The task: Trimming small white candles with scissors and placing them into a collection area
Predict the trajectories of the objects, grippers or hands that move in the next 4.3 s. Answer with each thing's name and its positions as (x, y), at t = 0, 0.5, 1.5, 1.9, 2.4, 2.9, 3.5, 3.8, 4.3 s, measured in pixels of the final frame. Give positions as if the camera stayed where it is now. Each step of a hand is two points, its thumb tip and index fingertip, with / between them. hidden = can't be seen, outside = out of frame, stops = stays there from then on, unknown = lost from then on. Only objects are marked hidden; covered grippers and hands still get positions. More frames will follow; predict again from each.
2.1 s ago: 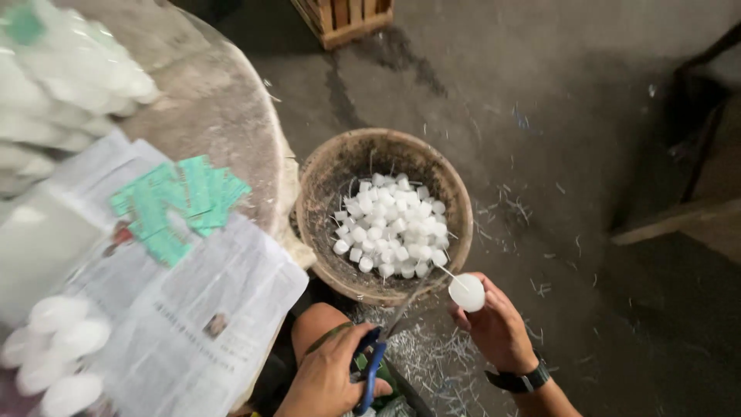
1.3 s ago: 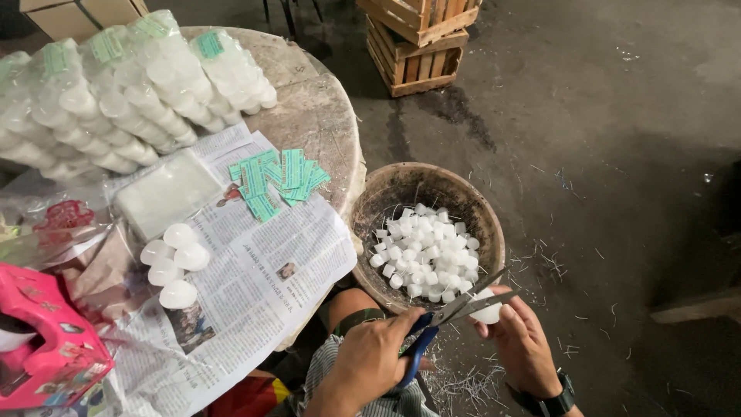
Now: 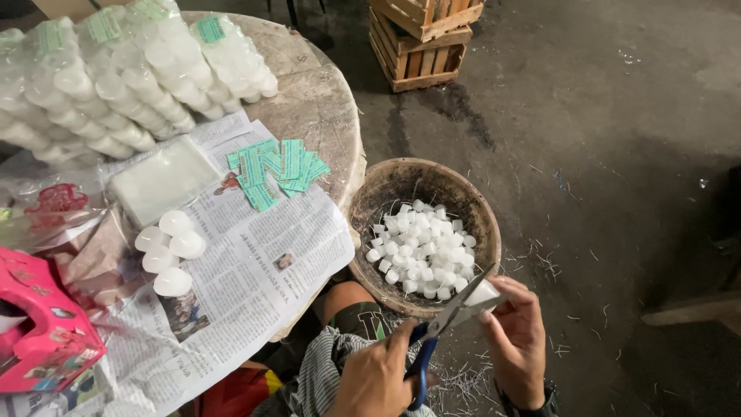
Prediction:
blue-handled scissors: (433, 331) (438, 332) (328, 229) (300, 201) (294, 208) stops
small white candle: (483, 297) (485, 298) (485, 294) (462, 306) (457, 311) (442, 309) (448, 321) hidden hidden
gray striped cloth: (330, 368) (330, 368) (330, 368) (330, 368) (364, 399) (339, 388) (335, 390) (321, 378) (303, 391)
left hand: (433, 373)/(410, 317) (444, 379)/(418, 324) (311, 262)/(305, 233) (279, 220)/(283, 221) (332, 370)/(316, 366) (421, 373)/(417, 358) (410, 331)/(407, 326) (429, 338)/(430, 324) (406, 309)/(404, 283)
right hand: (483, 314)/(493, 286) (483, 314)/(496, 295) (491, 311)/(501, 287) (470, 319)/(475, 292) (470, 321)/(465, 295) (460, 302)/(431, 295) (466, 307)/(438, 308) (458, 313)/(435, 303) (411, 329)/(414, 299)

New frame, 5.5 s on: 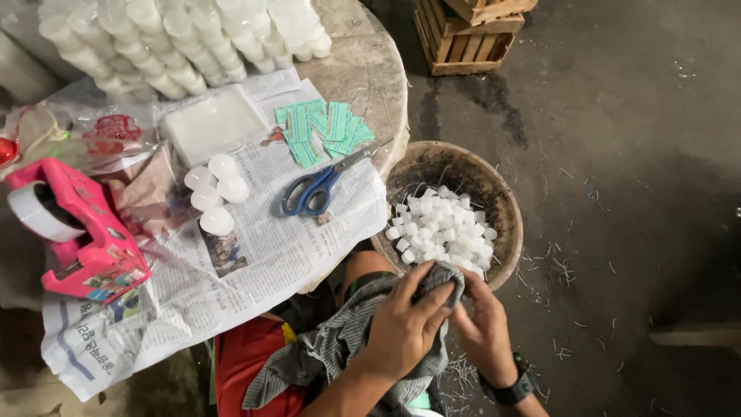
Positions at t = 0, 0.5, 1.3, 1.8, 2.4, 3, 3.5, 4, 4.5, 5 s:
blue-handled scissors: (333, 173) (333, 173) (333, 173) (333, 173) (333, 173) (333, 173) (326, 179) (350, 263) (435, 289) (474, 288)
small white candle: hidden hidden (447, 298) (380, 267) (249, 206) (241, 203) stops
small white candle: hidden hidden hidden hidden hidden hidden hidden hidden (523, 258) (520, 282)
gray striped cloth: (359, 330) (361, 345) (372, 342) (378, 338) (363, 336) (391, 370) stops
left hand: (449, 305)/(450, 276) (439, 282)/(432, 282) (424, 288)/(441, 284) (396, 368)/(411, 356) (335, 349)/(334, 332) (321, 186)/(333, 176) (308, 199)/(308, 173) (382, 254)/(370, 266) (438, 316)/(433, 270) (475, 322)/(473, 280)
right hand: (446, 298)/(444, 272) (444, 310)/(456, 279) (457, 306)/(438, 265) (363, 286)/(356, 254) (232, 219)/(232, 196) (407, 296)/(405, 283) (476, 262)/(477, 252) (472, 245)/(474, 238) (527, 268)/(521, 249) (520, 288)/(513, 270)

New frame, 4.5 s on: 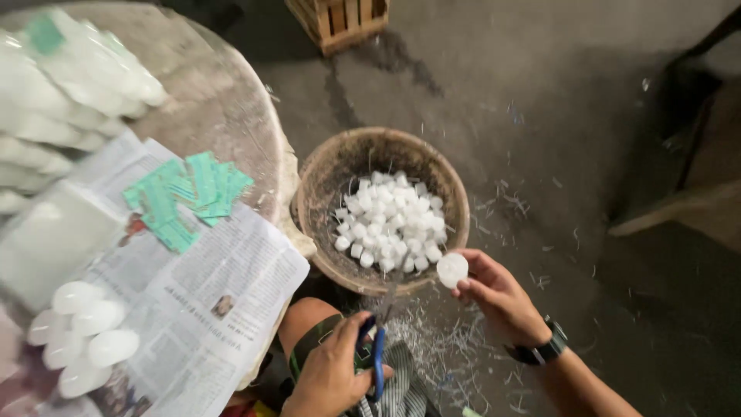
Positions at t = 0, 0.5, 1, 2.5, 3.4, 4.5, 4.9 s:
blue-handled scissors: (380, 332) (408, 341) (397, 343) (405, 367) (404, 369) (404, 374) (414, 372)
small white candle: (452, 270) (448, 323) (456, 318) (458, 314) (460, 311) stops
left hand: (389, 368)/(370, 312) (419, 388)/(404, 330) (409, 379)/(396, 349) (389, 415)/(386, 353) outside/(383, 349) outside/(394, 367) outside/(396, 361)
right hand: (458, 283)/(448, 257) (449, 336)/(439, 308) (467, 327)/(446, 305) (469, 326)/(456, 303) (476, 323)/(451, 287) (465, 328)/(473, 287) (468, 331)/(473, 294)

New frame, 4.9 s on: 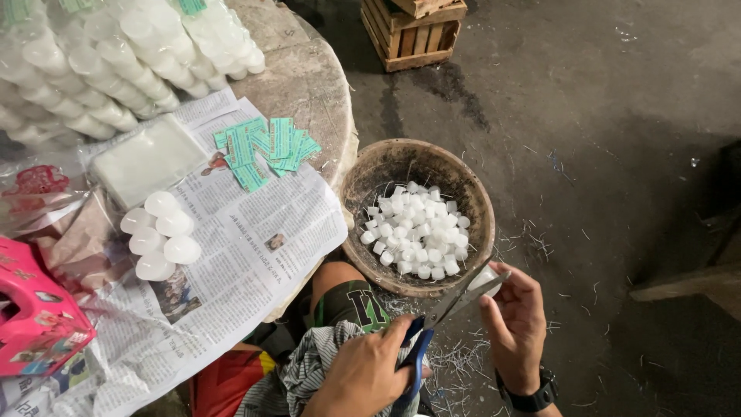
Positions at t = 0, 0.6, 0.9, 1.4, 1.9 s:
blue-handled scissors: (428, 328) (427, 328) (382, 282) (278, 182) (277, 187)
small white candle: (485, 281) (491, 284) (484, 273) (442, 290) (414, 308)
gray striped cloth: (321, 365) (321, 365) (321, 365) (321, 365) (354, 389)
left hand: (428, 371)/(412, 321) (424, 369)/(415, 323) (372, 314)/(372, 278) (259, 202)/(266, 207) (339, 373)/(329, 361)
right hand: (485, 299)/(496, 270) (484, 293)/(502, 281) (483, 288)/(500, 263) (446, 300)/(449, 275) (425, 316)/(419, 291)

